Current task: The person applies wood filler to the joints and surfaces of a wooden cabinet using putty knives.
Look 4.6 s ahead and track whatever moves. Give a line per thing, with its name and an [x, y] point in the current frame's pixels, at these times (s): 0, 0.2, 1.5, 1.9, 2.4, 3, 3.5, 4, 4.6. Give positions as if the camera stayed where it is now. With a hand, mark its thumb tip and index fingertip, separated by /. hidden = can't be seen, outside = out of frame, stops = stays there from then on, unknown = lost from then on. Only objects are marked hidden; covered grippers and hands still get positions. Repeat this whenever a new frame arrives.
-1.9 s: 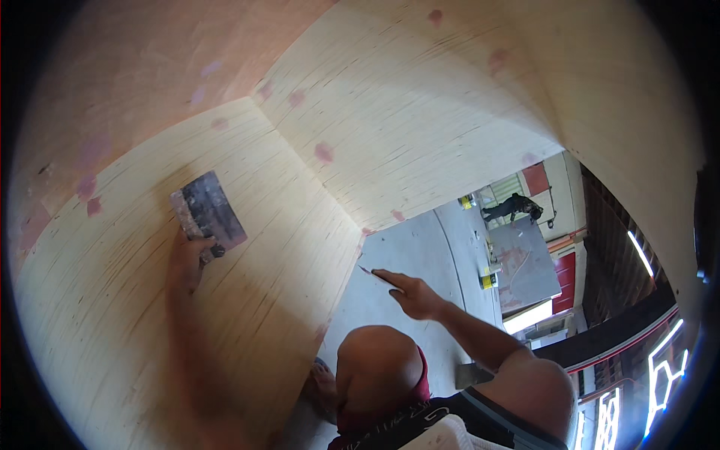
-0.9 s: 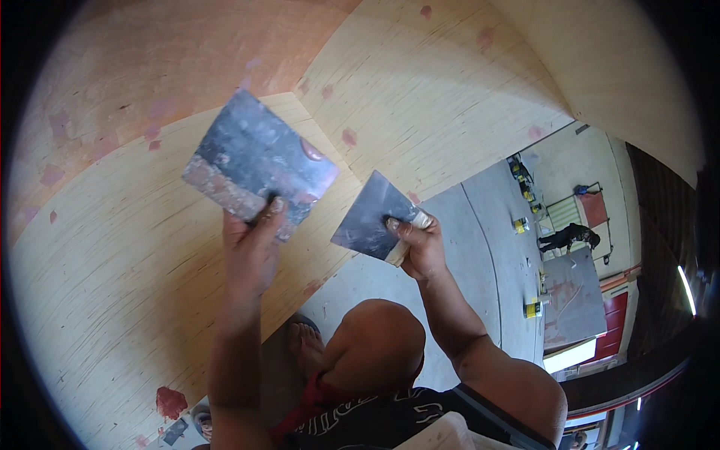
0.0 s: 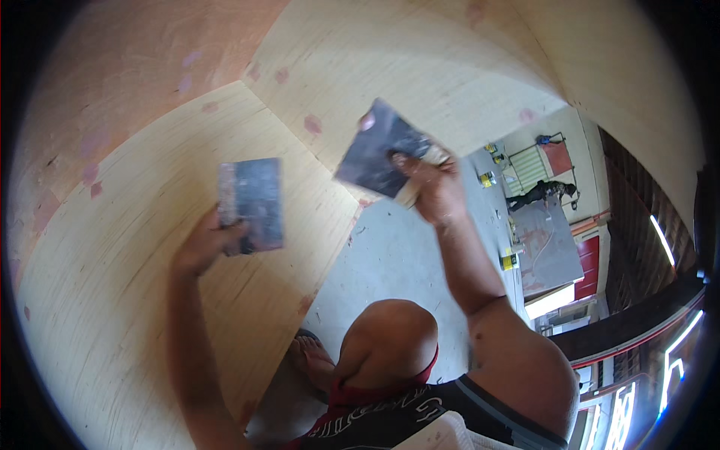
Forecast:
wide putty knife with filler-crusted handle: [251, 205] [205, 199] [216, 206] [213, 210] [198, 192] [257, 258] [253, 262] [210, 260] [261, 280]
smaller putty knife with cream handle: [389, 153] [392, 56] outside [332, 55] [417, 213] [329, 257] [389, 244] hidden hidden
left hand: [245, 229]/[249, 208] [198, 216]/[203, 199] [208, 223]/[216, 207] [207, 227]/[215, 209] [195, 208]/[198, 192] [264, 298]/[250, 258] [252, 318]/[235, 264] [225, 289]/[209, 249] [278, 310]/[265, 264]
right hand: [394, 160]/[392, 133] [397, 69]/[385, 45] [345, 9]/[349, 6] [342, 65]/[322, 53] [425, 228]/[420, 206] [357, 280]/[334, 279] [398, 257]/[388, 234] [587, 250]/[595, 235] [603, 231]/[613, 214]

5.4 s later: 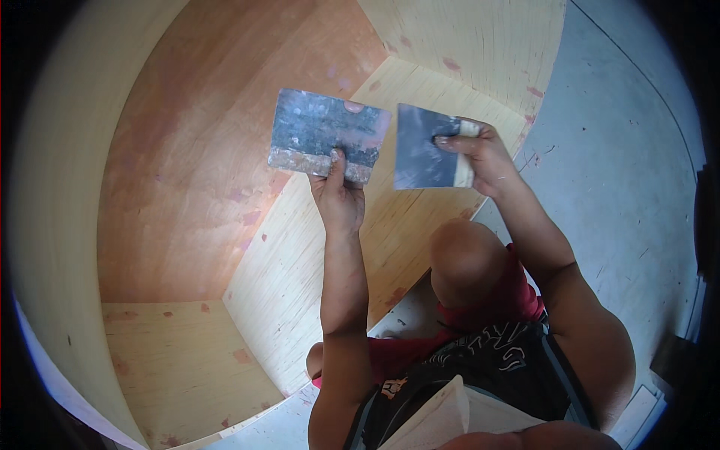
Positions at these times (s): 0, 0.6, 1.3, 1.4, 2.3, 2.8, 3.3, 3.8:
wide putty knife with filler-crusted handle: [328, 136] [265, 234] [242, 390] [240, 386] [294, 266] [246, 259] [207, 307] [218, 307]
smaller putty knife with cream handle: [434, 148] outside outside outside [394, 139] [282, 234] [264, 261] [185, 199]
left hand: [340, 151]/[327, 133] [263, 243]/[260, 229] [237, 392]/[236, 385] [236, 391]/[235, 384] [293, 272]/[292, 264] [251, 274]/[249, 254] [221, 317]/[211, 306] [230, 326]/[222, 311]
right hand: [444, 143]/[439, 127] outside outside outside [402, 142]/[393, 130] [310, 235]/[291, 243] [264, 256]/[254, 248] [186, 200]/[179, 187]

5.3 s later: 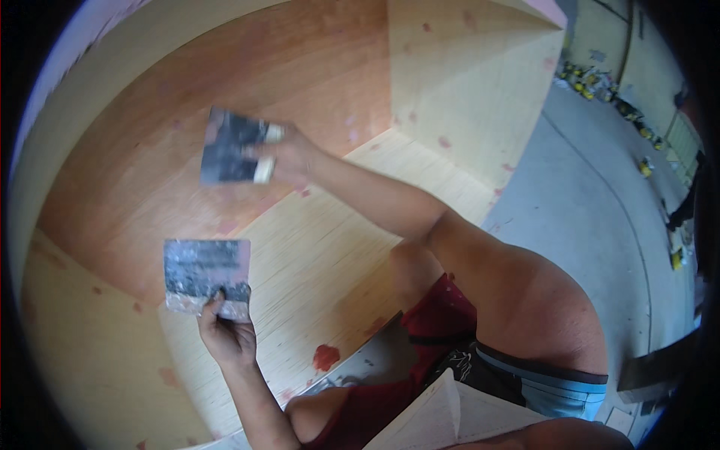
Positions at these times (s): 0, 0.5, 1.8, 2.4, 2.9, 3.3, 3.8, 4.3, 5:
wide putty knife with filler-crusted handle: [207, 277] [221, 257] hidden [170, 339] [173, 328] [172, 315] [188, 296] [194, 291] [192, 293]
smaller putty knife with cream handle: [240, 148] [286, 198] [64, 365] [145, 284] [204, 273] [250, 238] [257, 227] [258, 229] [254, 251]
left hand: [218, 298]/[212, 276] [237, 285]/[221, 251] [176, 353]/[165, 335] [168, 348]/[162, 331] [174, 345]/[169, 319] [187, 319]/[176, 302] [229, 305]/[200, 284] [229, 298]/[208, 280] [205, 292]/[200, 279]
right hand: [248, 152]/[234, 130] [322, 203]/[282, 206] [64, 377]/[47, 350] [160, 297]/[148, 280] [233, 270]/[207, 283] [254, 244]/[243, 229] [259, 229]/[251, 217] [260, 231]/[251, 219] [257, 241]/[246, 233]

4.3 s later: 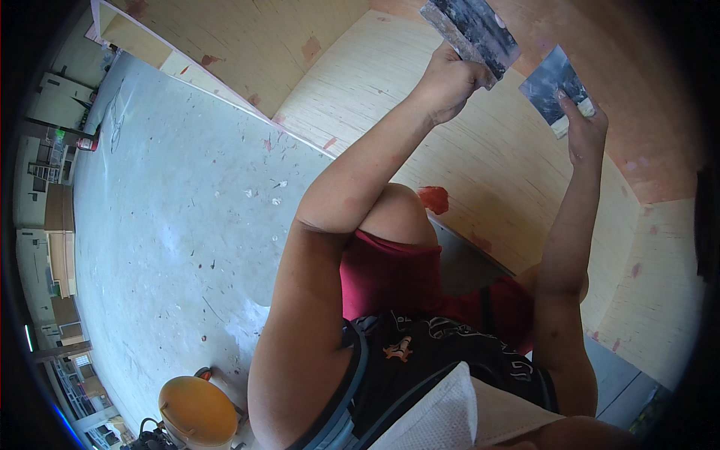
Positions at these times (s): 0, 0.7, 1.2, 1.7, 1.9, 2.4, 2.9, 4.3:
wide putty knife with filler-crusted handle: [472, 34] [469, 32] [502, 29] [546, 80] [563, 110] [546, 102] [540, 97] [560, 103]
smaller putty knife with cream handle: [558, 91] [540, 93] [553, 95] hidden hidden hidden hidden hidden
left hand: [488, 77]/[494, 47] [480, 47]/[488, 37] [506, 58]/[515, 60] [529, 75]/[538, 77] [549, 102]/[553, 103] [531, 96]/[537, 93] [522, 92]/[528, 92] [546, 100]/[550, 101]

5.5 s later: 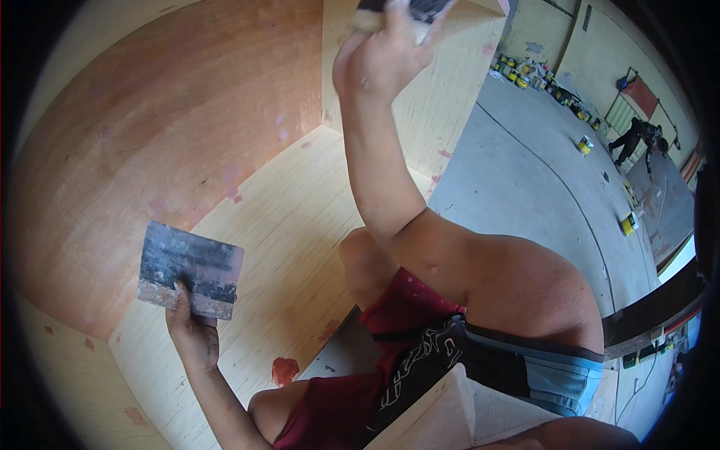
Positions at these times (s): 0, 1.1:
wide putty knife with filler-crusted handle: [190, 270] [113, 389]
smaller putty knife with cream handle: [399, 11] [163, 307]
left hand: [181, 285]/[183, 269] [126, 399]/[113, 380]
right hand: outside [164, 296]/[142, 280]

